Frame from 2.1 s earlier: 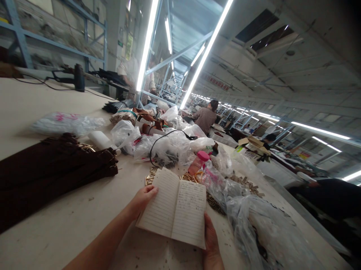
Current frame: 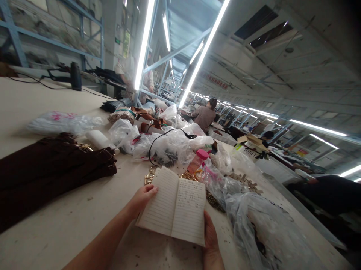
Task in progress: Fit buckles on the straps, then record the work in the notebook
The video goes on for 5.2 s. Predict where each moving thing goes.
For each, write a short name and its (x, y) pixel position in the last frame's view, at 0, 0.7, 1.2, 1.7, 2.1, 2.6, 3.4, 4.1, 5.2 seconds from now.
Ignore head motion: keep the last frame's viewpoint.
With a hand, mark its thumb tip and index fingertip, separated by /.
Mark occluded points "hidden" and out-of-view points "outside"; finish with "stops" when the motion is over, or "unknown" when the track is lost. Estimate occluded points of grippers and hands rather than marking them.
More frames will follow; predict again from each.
left hand: (161, 188)/(160, 192) (162, 188)/(161, 193) (162, 189)/(161, 193) (162, 189)/(161, 193) (162, 189)/(162, 192) (162, 189)/(161, 193) (162, 189)/(162, 193) (162, 189)/(161, 194) (155, 199)/(162, 183)
right hand: (204, 210)/(195, 206) (204, 208)/(199, 204) (202, 208)/(196, 205) (202, 210)/(195, 206) (201, 210)/(194, 205) (202, 210)/(194, 207) (203, 210)/(192, 207) (203, 210)/(193, 208) (195, 209)/(203, 196)

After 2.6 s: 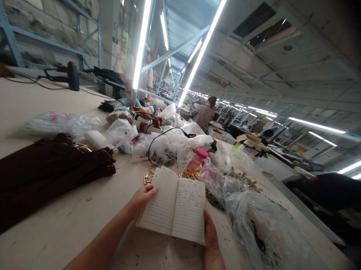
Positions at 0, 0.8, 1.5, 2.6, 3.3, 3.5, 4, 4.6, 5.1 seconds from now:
small lined notebook: (175, 206) (175, 206) (175, 206) (171, 207) (163, 199) (160, 195) (175, 194) (180, 194) (180, 195)
left hand: (161, 188)/(160, 192) (161, 189)/(161, 193) (161, 188)/(160, 194) (153, 199)/(161, 183) (146, 187)/(147, 170) (148, 184)/(150, 172) (166, 186)/(164, 190) (168, 189)/(169, 188) (167, 189)/(170, 188)
right hand: (201, 209)/(194, 206) (202, 209)/(192, 206) (203, 209)/(192, 207) (195, 208)/(202, 195) (185, 201)/(194, 184) (178, 197)/(179, 185) (191, 187)/(185, 185) (199, 186)/(187, 187) (197, 187)/(188, 187)

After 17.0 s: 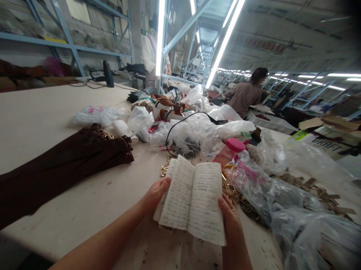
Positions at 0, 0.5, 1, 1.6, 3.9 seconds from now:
small lined notebook: (191, 200) (191, 197) (189, 196) (190, 196) (185, 194)
left hand: (172, 179)/(180, 184) (171, 179)/(175, 181) (170, 180)/(172, 176) (166, 174)/(172, 177) (164, 178)/(168, 171)

